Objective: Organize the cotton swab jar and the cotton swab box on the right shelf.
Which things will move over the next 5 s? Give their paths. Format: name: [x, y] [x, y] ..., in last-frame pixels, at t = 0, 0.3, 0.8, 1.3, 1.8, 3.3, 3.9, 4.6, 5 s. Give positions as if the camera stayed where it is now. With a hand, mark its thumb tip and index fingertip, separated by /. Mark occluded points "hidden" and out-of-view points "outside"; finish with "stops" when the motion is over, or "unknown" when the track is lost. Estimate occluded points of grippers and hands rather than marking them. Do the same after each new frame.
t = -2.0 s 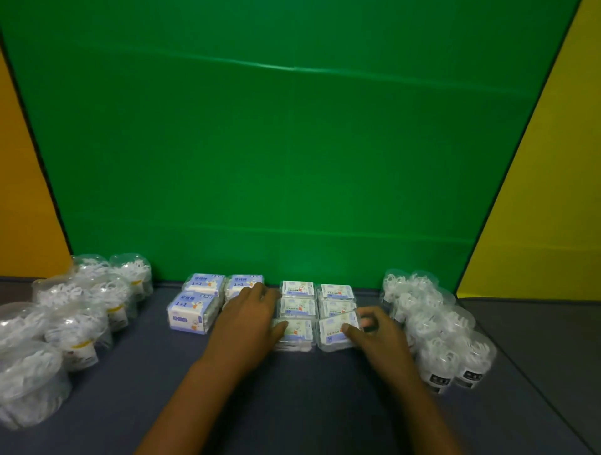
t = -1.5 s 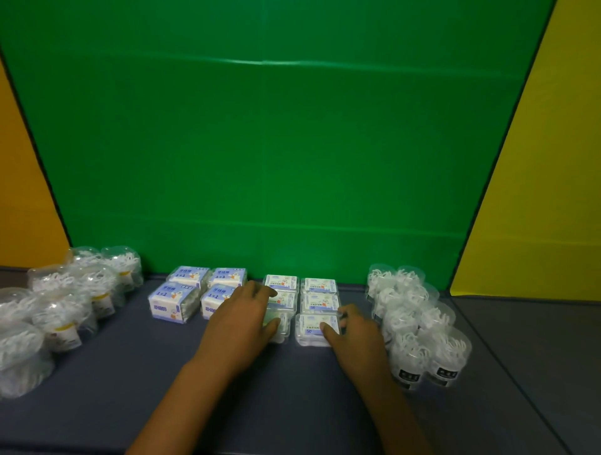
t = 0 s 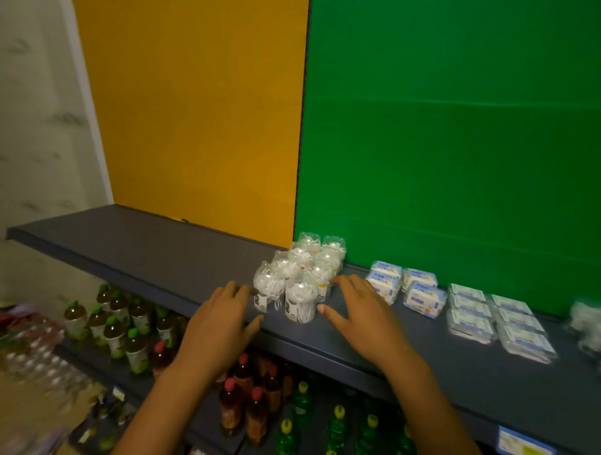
clear swab jar with bear label: [268, 288] [268, 288] [270, 291] [278, 297] stops
left hand: [266, 312]/[260, 287] [260, 281]/[255, 260] [248, 273]/[268, 254] [267, 284]/[272, 262] [270, 256]/[274, 243] [295, 244]/[301, 238] [303, 235]/[306, 226] [285, 233]/[287, 224] [265, 269]/[271, 258]
right hand: [319, 302]/[329, 277] [309, 273]/[317, 255] [284, 270]/[298, 259] [295, 289]/[296, 266] [308, 261]/[314, 250] [327, 256]/[328, 245] [334, 243]/[336, 233] [331, 240]/[335, 231] [293, 275]/[302, 266]

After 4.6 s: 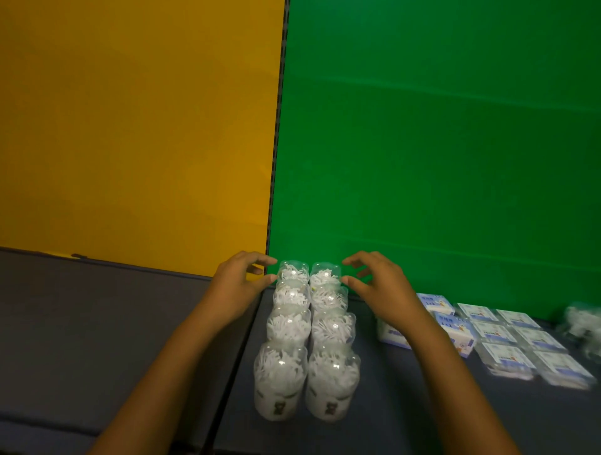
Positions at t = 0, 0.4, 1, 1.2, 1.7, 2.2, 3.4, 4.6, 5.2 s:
clear swab jar with bear label: [280, 382] [281, 382] [284, 371] [283, 368] [282, 371] [276, 368] [276, 368] [276, 368] hidden
blue and white swab box pack: [454, 335] [454, 335] [454, 335] [454, 335] [454, 335] [454, 335] [431, 320] [424, 318] [419, 318]
blue and white swab box pack: [394, 333] [394, 333] [394, 333] [394, 333] [394, 333] [394, 333] [399, 315] [389, 313] [386, 314]
left hand: [274, 275]/[274, 261] [279, 362]/[278, 333] [279, 377]/[279, 333] [274, 375]/[277, 334] [297, 377]/[292, 330] [459, 431]/[446, 388] [407, 325]/[390, 286] [398, 324]/[386, 286] [523, 347]/[487, 305]
right hand: [342, 278]/[344, 264] [326, 362]/[330, 338] [341, 385]/[329, 338] [337, 382]/[327, 339] [385, 387]/[386, 341] [550, 427]/[540, 375] [442, 331]/[439, 289] [435, 326]/[432, 297] [536, 350]/[528, 320]

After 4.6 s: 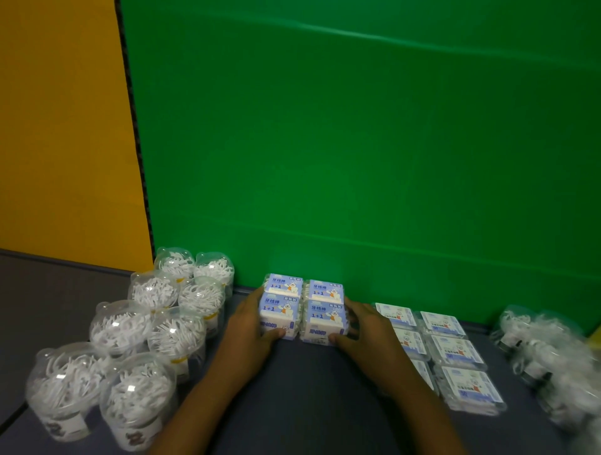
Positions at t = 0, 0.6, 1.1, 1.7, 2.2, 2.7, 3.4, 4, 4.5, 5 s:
flat clear cotton swab box: [471, 387] [471, 387] [467, 384] [461, 378] [457, 377] [460, 377] [472, 383] stops
left hand: [284, 330]/[275, 284] [405, 371]/[382, 313] [425, 397]/[433, 348] [428, 396]/[422, 331] [431, 398]/[413, 333] [420, 390]/[418, 345] [543, 410]/[526, 373] outside outside outside/[600, 379]
right hand: [329, 334]/[335, 298] [432, 372]/[436, 331] [465, 405]/[460, 345] [458, 401]/[458, 321] [453, 402]/[451, 323] [461, 400]/[453, 344] outside outside outside outside

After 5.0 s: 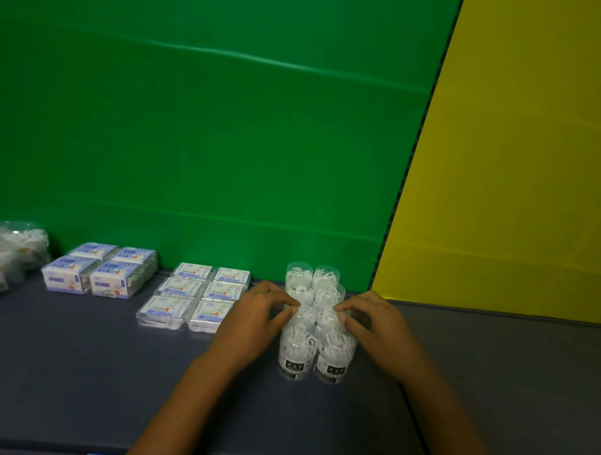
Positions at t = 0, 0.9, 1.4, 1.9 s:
left hand: [293, 308]/[298, 302] [298, 275]/[296, 263] [292, 283]/[290, 271] [299, 344]/[300, 323]
right hand: [340, 315]/[334, 308] [328, 277]/[330, 269] [337, 285]/[338, 275] [335, 350]/[336, 330]

